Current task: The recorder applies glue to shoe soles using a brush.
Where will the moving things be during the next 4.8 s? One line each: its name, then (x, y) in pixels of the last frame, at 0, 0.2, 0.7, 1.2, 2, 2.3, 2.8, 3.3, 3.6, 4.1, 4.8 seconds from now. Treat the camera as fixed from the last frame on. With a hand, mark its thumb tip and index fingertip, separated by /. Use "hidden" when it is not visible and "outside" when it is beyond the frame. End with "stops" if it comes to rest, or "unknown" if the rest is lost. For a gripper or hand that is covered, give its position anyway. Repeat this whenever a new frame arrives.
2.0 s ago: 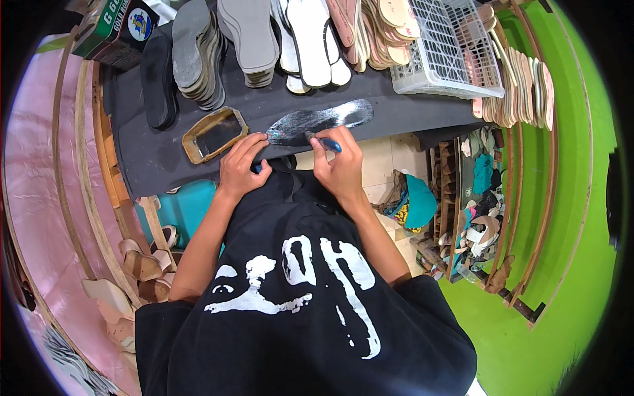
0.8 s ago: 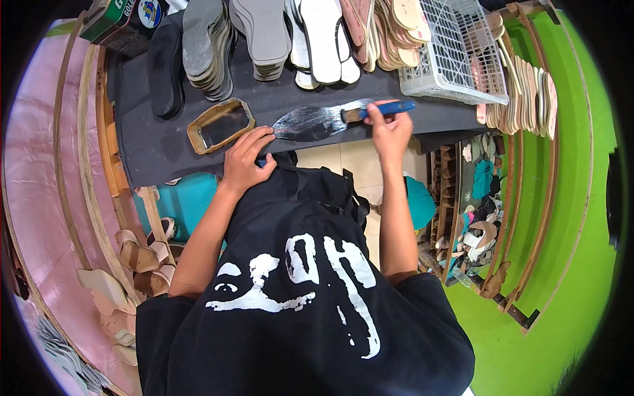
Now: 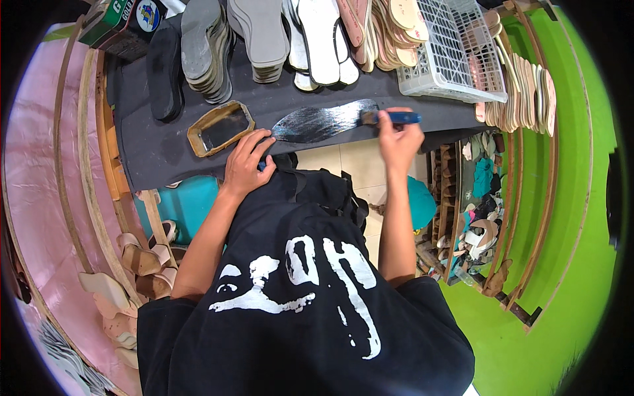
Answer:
blue-handled glue brush: (388, 118) (394, 113) (330, 131) (315, 129) (282, 123) (282, 119) (291, 123) (287, 133) (284, 135) (285, 141) (289, 146)
right hand: (379, 111)/(383, 112) (384, 110)/(389, 110) (322, 129)/(329, 128) (321, 130)/(317, 120) (275, 125)/(280, 122) (274, 124)/(279, 121) (280, 125)/(286, 123) (278, 133)/(283, 130) (276, 135)/(280, 132) (279, 139)/(281, 134) (283, 146)/(286, 141)

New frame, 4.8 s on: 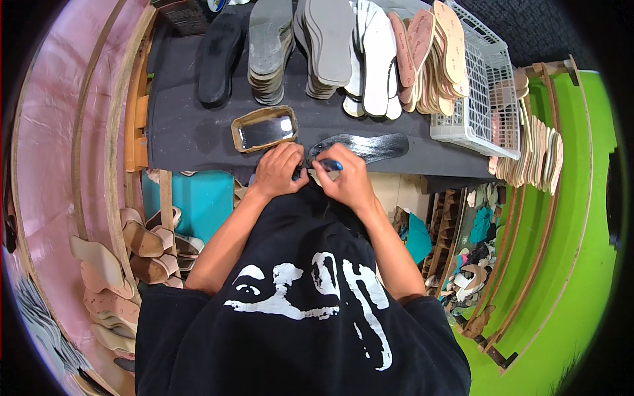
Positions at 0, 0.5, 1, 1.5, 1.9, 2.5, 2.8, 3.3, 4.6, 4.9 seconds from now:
blue-handled glue brush: (327, 163) (420, 154) (374, 151) (344, 162) (421, 153) (424, 151) (320, 120) (298, 119) stops
black shoe sole: (360, 148) (362, 150) (360, 147) (371, 146) (369, 148) (367, 141) (367, 141) (367, 141) (405, 160) (470, 140)
left hand: (302, 170)/(301, 157) (301, 170)/(309, 154) (299, 170)/(307, 155) (298, 170)/(307, 155) (297, 170)/(305, 155) (288, 174)/(297, 163) (263, 153)/(249, 122) (254, 151)/(244, 124) (344, 171)/(346, 130) (403, 147)/(399, 92)
right hand: (321, 163)/(326, 159) (411, 146)/(416, 149) (361, 146)/(366, 147) (338, 160)/(340, 158) (405, 152)/(409, 149) (411, 146)/(416, 147) (312, 124)/(322, 120) (310, 132)/(326, 111) (432, 155)/(434, 128) (494, 160)/(490, 142)

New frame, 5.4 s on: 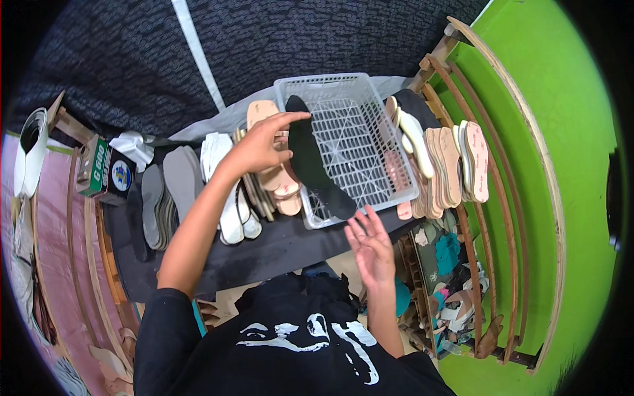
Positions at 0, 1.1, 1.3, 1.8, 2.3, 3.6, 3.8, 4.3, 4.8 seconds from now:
black shoe sole: (313, 170) (302, 135) (303, 132) (298, 132) stops
black shoe sole: (137, 220) (137, 220) (137, 220) (137, 220) (137, 220) (132, 226) (130, 228) (156, 272) (251, 273)
left hand: (286, 153)/(307, 115) (285, 115)/(301, 102) (283, 114)/(296, 97) (242, 236)/(241, 231) (261, 291)/(254, 267) (151, 252)/(135, 233) (129, 249)/(135, 233) (121, 267)/(134, 261) (208, 288)/(218, 283)
right hand: (358, 235)/(365, 205) (311, 185)/(312, 174) (312, 189)/(312, 174) (292, 240)/(288, 230) (273, 284)/(263, 264) (145, 250)/(152, 232) (145, 252)/(150, 232) (200, 285)/(196, 271) (293, 255)/(291, 248)

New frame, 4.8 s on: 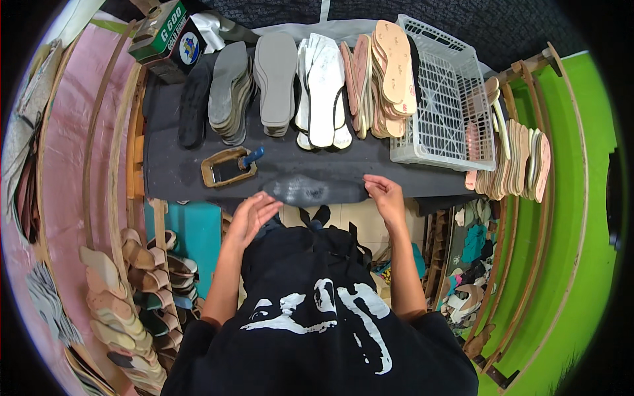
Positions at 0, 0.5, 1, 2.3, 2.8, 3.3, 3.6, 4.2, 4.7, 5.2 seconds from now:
blue-handled glue brush: (251, 157) (251, 157) (251, 157) (327, 186) (355, 174) (367, 172) (308, 200) (329, 197) (354, 190) (353, 162)
black shoe sole: (317, 190) (312, 184) (282, 183) (282, 183) (308, 179) (309, 180) (301, 181) stops
left hand: (258, 195)/(268, 193) (260, 201)/(259, 186) (232, 184)/(212, 151) (250, 204)/(252, 187) (269, 201)/(264, 173) (264, 199)/(263, 189) stops
right hand: (365, 184)/(363, 177) (350, 178)/(350, 170) (293, 166)/(300, 149) (331, 183)/(334, 181) (347, 174)/(351, 170) (358, 172)/(362, 170) (309, 199)/(312, 193) (329, 195)/(331, 190) (354, 187)/(356, 184) (354, 162)/(358, 158)

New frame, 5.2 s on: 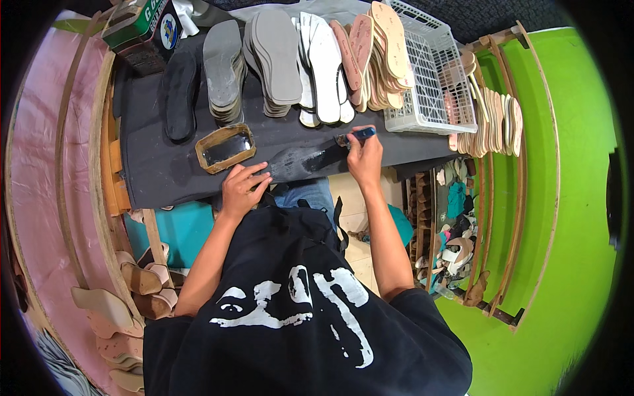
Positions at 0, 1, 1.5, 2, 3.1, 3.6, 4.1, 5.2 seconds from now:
blue-handled glue brush: (356, 136) (334, 149) (334, 154) (362, 145) (354, 169) (335, 178) (311, 182) (294, 176)
right hand: (355, 135)/(359, 131) (327, 150)/(333, 145) (334, 153)/(338, 148) (354, 145)/(359, 140) (344, 167)/(349, 164) (325, 177)/(330, 173) (301, 181)/(306, 176) (284, 175)/(288, 170)

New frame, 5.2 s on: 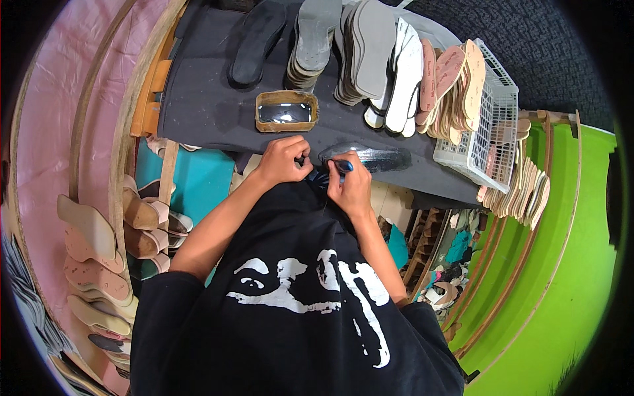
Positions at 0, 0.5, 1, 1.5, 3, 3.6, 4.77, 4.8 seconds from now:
blue-handled glue brush: (339, 165) (336, 159) (351, 169) (354, 157) (380, 168) (383, 168) (378, 143) (375, 142)
left hand: (306, 160)/(303, 155) (305, 159)/(302, 154) (306, 160)/(315, 151) stops
right hand: (329, 161)/(336, 158) (327, 161)/(332, 157) (340, 167)/(346, 162) (342, 156)/(347, 152) (375, 163)/(380, 164) (376, 162)/(381, 163) (364, 139)/(371, 138) (362, 138)/(369, 137)

